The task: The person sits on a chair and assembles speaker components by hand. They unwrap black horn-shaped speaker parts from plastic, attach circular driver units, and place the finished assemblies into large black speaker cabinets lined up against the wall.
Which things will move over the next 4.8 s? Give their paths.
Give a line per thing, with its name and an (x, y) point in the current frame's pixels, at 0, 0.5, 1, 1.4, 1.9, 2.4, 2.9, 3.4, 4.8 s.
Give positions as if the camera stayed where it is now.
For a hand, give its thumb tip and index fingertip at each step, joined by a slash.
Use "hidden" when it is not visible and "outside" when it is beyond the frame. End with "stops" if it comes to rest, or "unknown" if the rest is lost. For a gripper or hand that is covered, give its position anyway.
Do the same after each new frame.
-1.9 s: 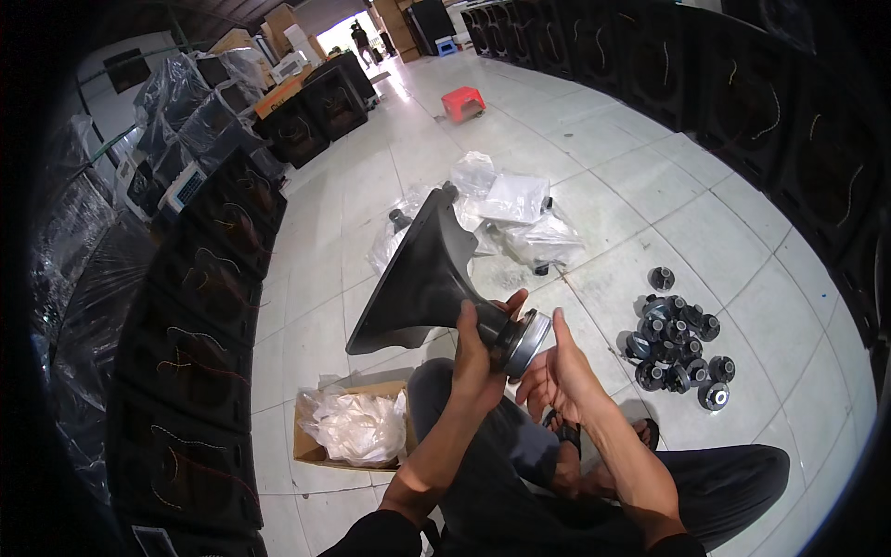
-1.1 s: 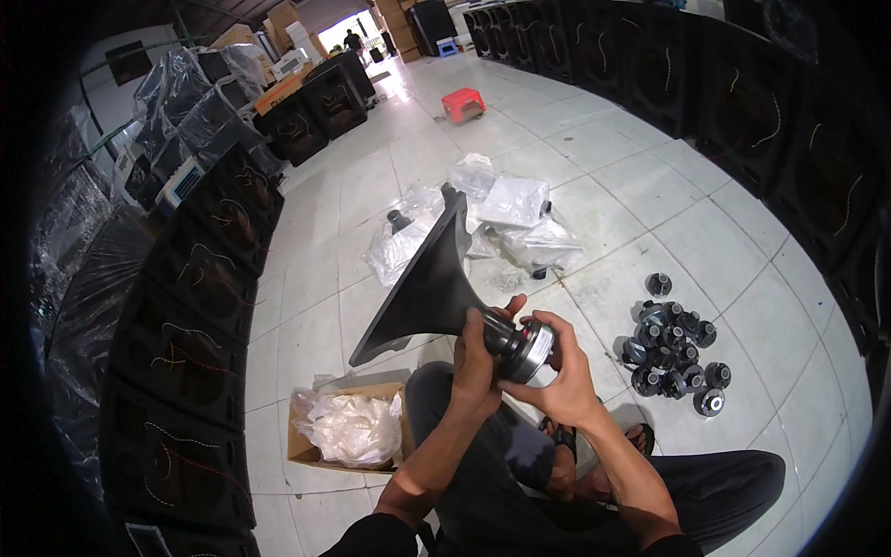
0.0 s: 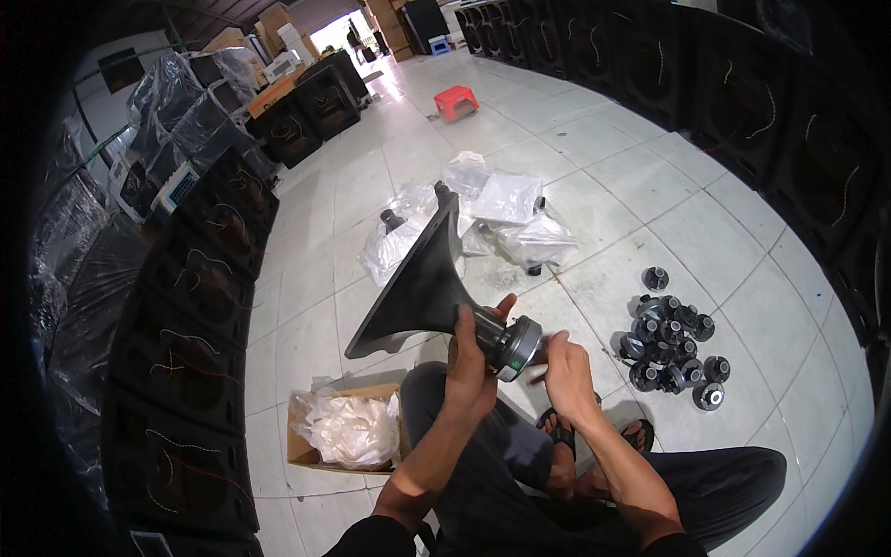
black speaker horn: (423, 287) (422, 287) (426, 289) (430, 286) (422, 284) (430, 295) (547, 310) (490, 378) (551, 432)
round metal driver unit: (518, 348) (515, 347) (520, 350) (519, 348) (510, 344) (527, 344) (569, 348) (624, 352) hidden
left hand: (461, 308)/(497, 313) (452, 306)/(496, 315) (458, 305)/(500, 315) (461, 304)/(505, 317) (456, 304)/(495, 314) (486, 318)/(502, 314) (509, 354)/(517, 340) (484, 334)/(508, 330) (427, 353)/(441, 384)
right hand: (530, 346)/(532, 332) (514, 354)/(533, 314) (498, 365)/(537, 305) (532, 332)/(541, 307) (493, 372)/(525, 313) (516, 359)/(526, 315) (633, 310)/(601, 304) (619, 365)/(613, 310) (583, 460)/(561, 426)

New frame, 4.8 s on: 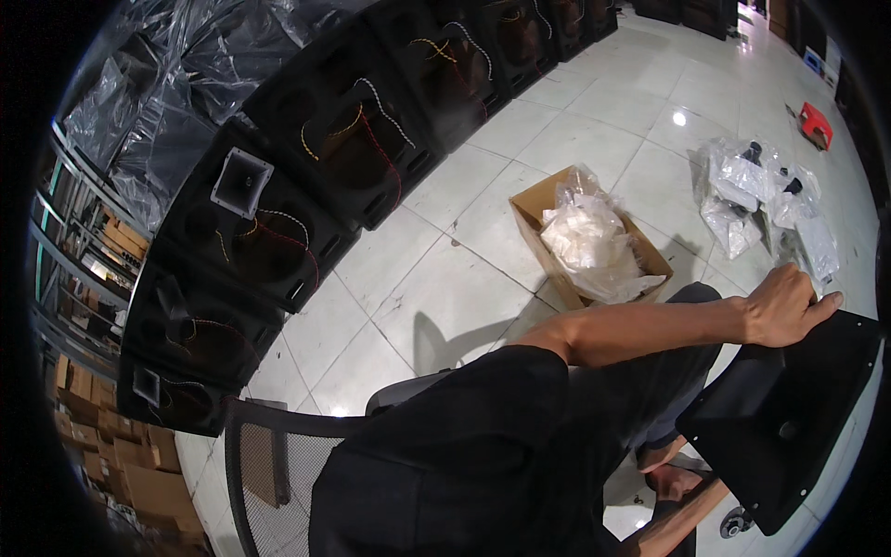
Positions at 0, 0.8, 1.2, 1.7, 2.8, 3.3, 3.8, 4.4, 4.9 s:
black speaker horn: (782, 418) (782, 261) (723, 150) (541, 119) (359, 64) (377, 68) stops
round metal driver unit: hidden (792, 358) (842, 234) (582, 77) hidden hidden hidden hidden hidden
left hand: (831, 296)/(793, 314) (751, 121)/(737, 184) (701, 244)/(689, 198) (536, 138)/(546, 140) (339, 47)/(342, 55) (575, 200)/(578, 198) (671, 276)/(678, 275) (767, 282)/(763, 287) (795, 255)/(790, 259)
right hand: (755, 457)/(760, 420) (829, 367)/(821, 325) (857, 203)/(852, 190) (699, 164)/(723, 139) (741, 434)/(754, 433) (719, 399)/(729, 405) (737, 389)/(749, 397) (745, 412)/(753, 415) (769, 435)/(774, 429)

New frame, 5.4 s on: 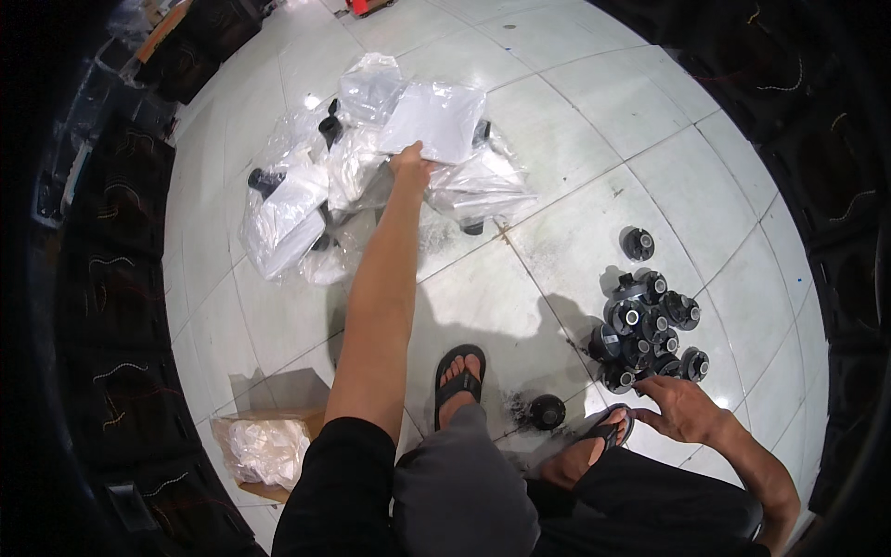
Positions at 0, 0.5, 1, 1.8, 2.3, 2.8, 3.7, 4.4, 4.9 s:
black speaker horn: (436, 123) (454, 155) (603, 462) (602, 453) (633, 412) (624, 345) (609, 393) (536, 465) (516, 442)
clear plastic bag with white wrapping: (434, 123) (453, 165) (548, 519) (555, 479) (645, 401) (646, 348) (667, 368) (627, 433) (575, 400)
left hand: (421, 138)/(419, 141) (386, 204)/(373, 186) (448, 398)/(463, 414) (442, 373)/(434, 387) (556, 334)/(600, 272) (496, 291)/(486, 206) (574, 316)/(605, 230) (544, 299)/(571, 256) (482, 255)/(497, 256)
right hand: (636, 415)/(639, 385) (701, 349)/(706, 316) (661, 447)/(688, 317) (599, 479)/(630, 394) (600, 435)/(639, 384) (630, 406)/(688, 364) (639, 417)/(651, 370) (604, 460)/(594, 432) (620, 446)/(604, 430)

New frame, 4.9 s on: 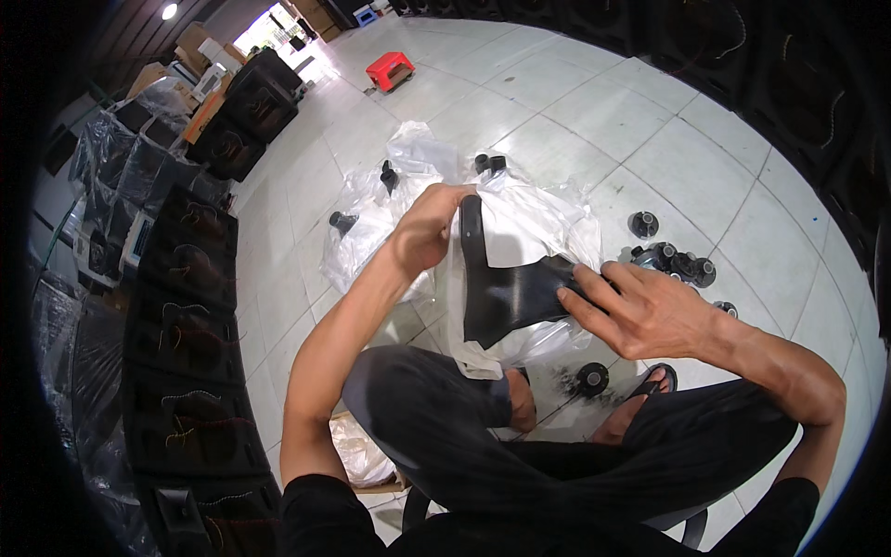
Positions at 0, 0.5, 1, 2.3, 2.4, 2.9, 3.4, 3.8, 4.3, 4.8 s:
black speaker horn: (508, 285) (526, 270) (557, 223) (609, 157) (634, 138) (696, 118) (666, 179) (677, 172) (681, 185) (686, 185)
clear plastic bag with white wrapping: (529, 244) (526, 337) (562, 294) (578, 240) (586, 228) (364, 204) (352, 453) (345, 433) (324, 444) (360, 439)
open cardboard box of plastic wrap: (362, 457) (362, 457) (362, 457) (362, 457) (362, 457) (362, 457) (362, 457) (349, 441) (335, 444) (361, 445)
left hand: (480, 207)/(489, 209) (499, 208)/(508, 179) (471, 294)/(507, 247) (558, 264)/(520, 159) (555, 266)/(524, 170) (314, 219)/(318, 197) (358, 448)/(355, 446) (381, 421)/(382, 420) (365, 468)/(345, 454) (385, 426)/(358, 417)
right hand: (606, 315)/(577, 289) (610, 319)/(595, 275) (638, 275)/(631, 226) (650, 194)/(661, 183) (684, 159)/(688, 166) (749, 159)/(747, 125) (741, 174)/(730, 156) (730, 172)/(717, 150) (730, 180)/(719, 164) (732, 171)/(721, 157)

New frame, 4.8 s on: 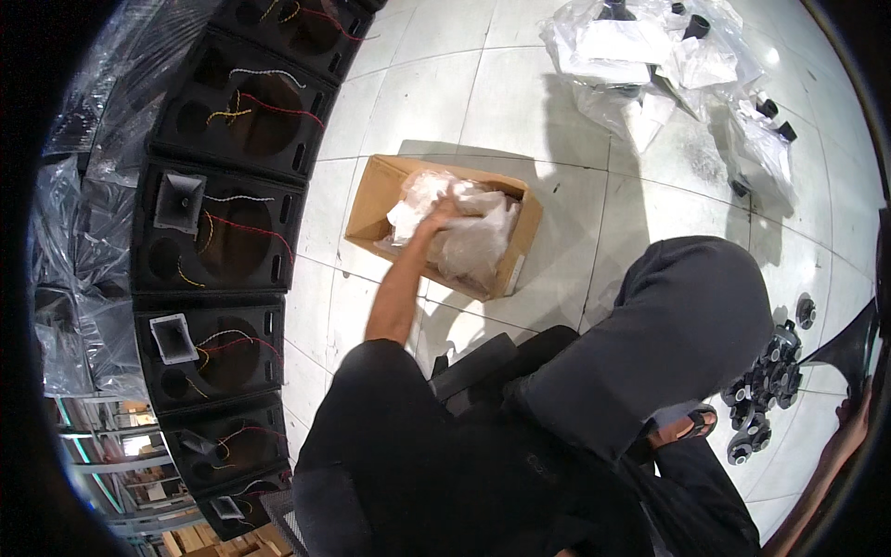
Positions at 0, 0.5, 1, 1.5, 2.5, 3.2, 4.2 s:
black speaker horn: (851, 351) (853, 352) (850, 353) (848, 353) (844, 342) (861, 332) (817, 112)
clear plastic bag with white wrapping: (448, 220) (451, 224) (468, 221) (474, 242) stops
round metal driver unit: (685, 369) (685, 369) (685, 369) (685, 369) (685, 369) (685, 369) (663, 351)
open cardboard box of plastic wrap: (443, 227) (444, 230) (447, 217) (449, 223) (431, 246) (453, 234) (453, 234)
left hand: (473, 218)/(450, 187) (462, 221)/(458, 211) (456, 210)/(450, 192) (467, 233)/(461, 165) (430, 182)/(427, 165) (853, 352)/(843, 387) (835, 188)/(822, 189)

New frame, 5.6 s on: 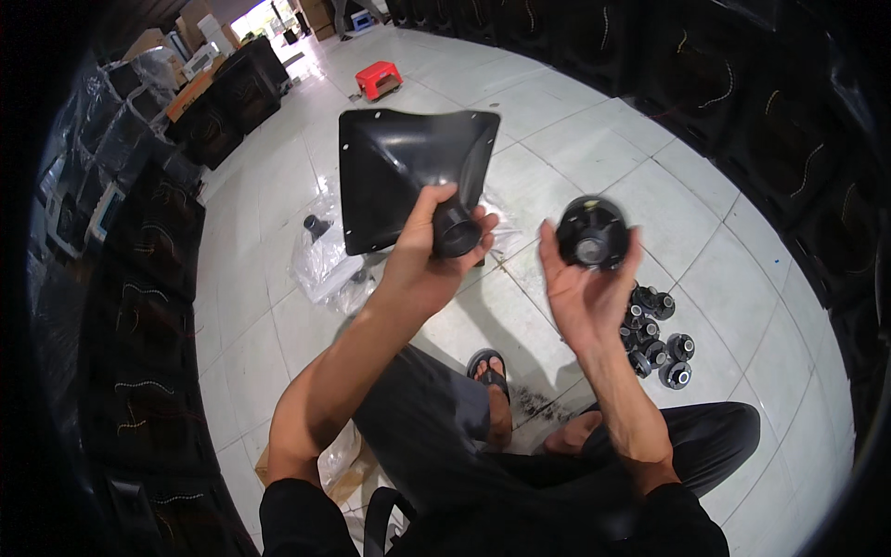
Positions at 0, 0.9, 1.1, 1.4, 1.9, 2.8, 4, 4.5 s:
black speaker horn: (415, 174) (404, 176) (423, 184) (436, 185) (412, 183) (423, 170) (374, 176) (437, 170)
round metal driver unit: (593, 234) (571, 249) (547, 267) (548, 272) (536, 270) (546, 284) (513, 250) (509, 276)
left hand: (452, 187)/(467, 205) (441, 185)/(464, 204) (468, 188)/(496, 209) (509, 200)/(533, 219) (495, 206)/(511, 205) (489, 200)/(530, 229) (446, 196)/(488, 211) (505, 223)/(484, 185)
right hand: (648, 232)/(580, 218) (583, 270)/(562, 220) (523, 314)/(573, 218) (507, 323)/(580, 228) (525, 298)/(575, 233) (580, 250)/(513, 325) (490, 308)/(541, 217) (544, 270)/(493, 297)

